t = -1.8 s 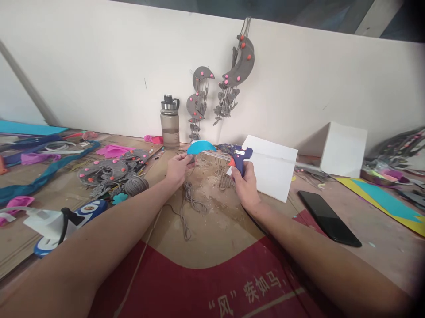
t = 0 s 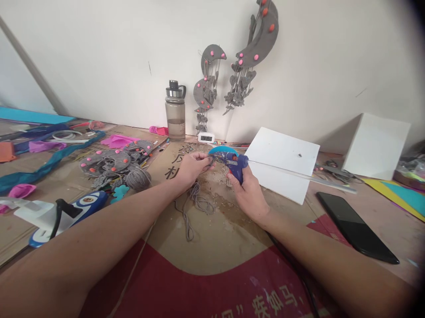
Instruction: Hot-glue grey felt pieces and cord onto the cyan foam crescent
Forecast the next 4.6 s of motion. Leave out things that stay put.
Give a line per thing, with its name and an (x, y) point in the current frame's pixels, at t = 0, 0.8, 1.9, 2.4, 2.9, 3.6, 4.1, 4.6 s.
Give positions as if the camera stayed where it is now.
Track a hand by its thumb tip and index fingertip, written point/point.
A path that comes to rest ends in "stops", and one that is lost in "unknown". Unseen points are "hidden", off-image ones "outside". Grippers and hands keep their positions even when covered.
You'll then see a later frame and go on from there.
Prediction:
cyan foam crescent: (223, 150) (222, 151) (218, 147) (216, 145) (211, 142) (241, 145) (244, 149) (244, 151)
blue hot glue gun: (236, 164) (235, 165) (237, 164) (238, 162) (224, 177) (229, 183) stops
left hand: (213, 158)/(211, 160) (214, 159)/(210, 160) (211, 155)/(208, 157) (208, 152)/(205, 154) (202, 150)/(200, 151) (225, 151)/(222, 150) (229, 155)/(227, 155) (228, 156)/(226, 159)
right hand: (230, 174)/(232, 160) (230, 174)/(231, 161) (232, 174)/(233, 161) (233, 172)/(235, 160) (229, 183)/(226, 171) (231, 163)/(237, 157) (231, 157)/(231, 163) (235, 159)/(233, 165)

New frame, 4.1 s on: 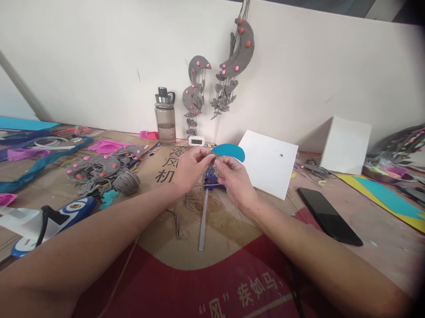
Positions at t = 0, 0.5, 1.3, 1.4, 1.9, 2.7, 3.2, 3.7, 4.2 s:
cyan foam crescent: (228, 151) (229, 153) (231, 154) (231, 154) (231, 153) (214, 161) (210, 150) (207, 144) (202, 145)
left hand: (215, 156)/(213, 157) (214, 158)/(213, 160) (214, 159)/(210, 163) (214, 159)/(210, 163) (213, 161)/(210, 163) (217, 168)/(216, 169) (220, 164)/(214, 167) unknown
right hand: (216, 158)/(218, 164) (221, 160)/(220, 166) (223, 161)/(221, 166) (223, 161)/(221, 166) (223, 163)/(221, 168) (217, 167)/(217, 169) (223, 167)/(225, 163) (220, 169)/(218, 166) (215, 177)/(208, 162)

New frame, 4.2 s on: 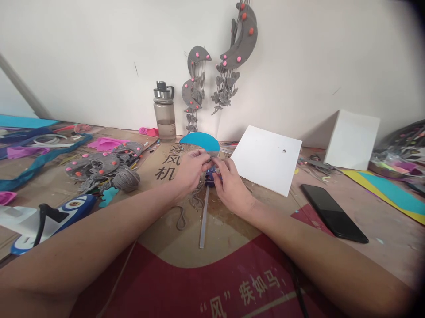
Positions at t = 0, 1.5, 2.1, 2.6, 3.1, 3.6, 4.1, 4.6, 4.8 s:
cyan foam crescent: (202, 140) (143, 61) (90, 85) (81, 88) (112, 89) (110, 86) (28, 50) (31, 36) (120, 81)
loose grey cord: (191, 204) (194, 178) (166, 159) (152, 228) (162, 219) (177, 202) (212, 174) (142, 244) (128, 227)
left hand: (213, 156)/(206, 159) (164, 85)/(168, 80) (117, 96)/(114, 98) (107, 100)/(100, 105) (135, 103)/(132, 104) (133, 98)/(130, 99) (68, 67)/(69, 65) (78, 66)/(78, 64) (144, 97)/(142, 99)
right hand: (216, 174)/(209, 158) (187, 188)/(189, 174) (201, 175)/(197, 183) (183, 309)/(187, 291) (176, 220)/(183, 219) (190, 202)/(187, 201) (218, 184)/(217, 171) (185, 222)/(166, 216) (201, 185)/(197, 187)

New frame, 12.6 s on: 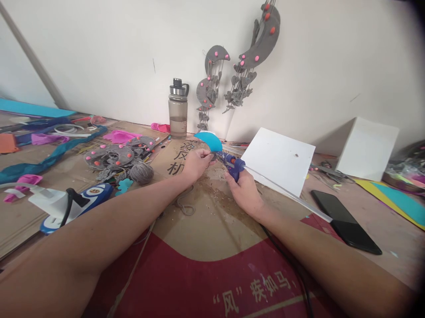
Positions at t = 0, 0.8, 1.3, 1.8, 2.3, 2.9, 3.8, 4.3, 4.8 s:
cyan foam crescent: (211, 140) (210, 140) (210, 140) (206, 140) (201, 136) (180, 97) (217, 107) (216, 109) (215, 110)
blue hot glue gun: (234, 165) (234, 165) (234, 165) (234, 164) (237, 162) (218, 179) (219, 184) stops
loose grey cord: (184, 208) (185, 208) (184, 208) (181, 207) (181, 208) (151, 212) (152, 216) (156, 214) (155, 214)
left hand: (214, 155)/(213, 159) (215, 155)/(212, 159) (215, 154)/(213, 158) (212, 153)/(210, 156) (210, 149)/(206, 150) (193, 115)/(190, 119) (216, 125)/(217, 128) (217, 129)/(216, 133) (216, 130)/(217, 134)
right hand: (227, 172)/(229, 175) (227, 172)/(229, 175) (227, 172)/(228, 171) (228, 171)/(227, 165) (231, 169)/(230, 162) (218, 190)/(219, 178) (211, 144)/(218, 135) (224, 138)/(219, 143) (223, 136)/(216, 140)

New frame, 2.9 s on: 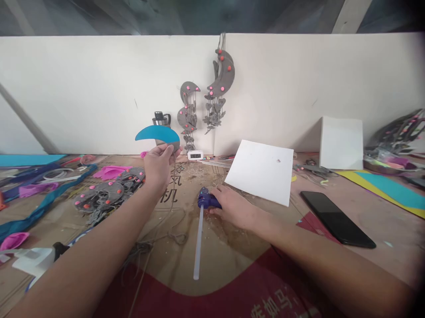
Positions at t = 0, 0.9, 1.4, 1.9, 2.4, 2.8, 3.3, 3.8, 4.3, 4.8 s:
cyan foam crescent: (159, 133) (191, 138) (191, 139) (190, 141) (200, 148) (196, 144) (193, 140) (192, 142) (194, 143) (195, 144)
loose grey cord: (143, 250) (143, 255) (147, 253) (146, 252) (152, 248) (151, 249) (154, 245) (159, 243) stops
left hand: (174, 146)/(172, 150) (194, 153)/(196, 155) (196, 156)/(197, 158) (196, 156)/(198, 159) (194, 160)/(199, 163) (193, 157)/(197, 162) (196, 157)/(199, 160) (200, 157)/(199, 160) (202, 159)/(200, 163) (203, 160)/(202, 163)
right hand: (210, 211)/(210, 198) (192, 171)/(198, 160) (202, 164)/(200, 168) (200, 164)/(197, 167) (200, 165)/(197, 166) (201, 166)/(197, 168) (206, 162)/(203, 166) (210, 160)/(209, 164) stops

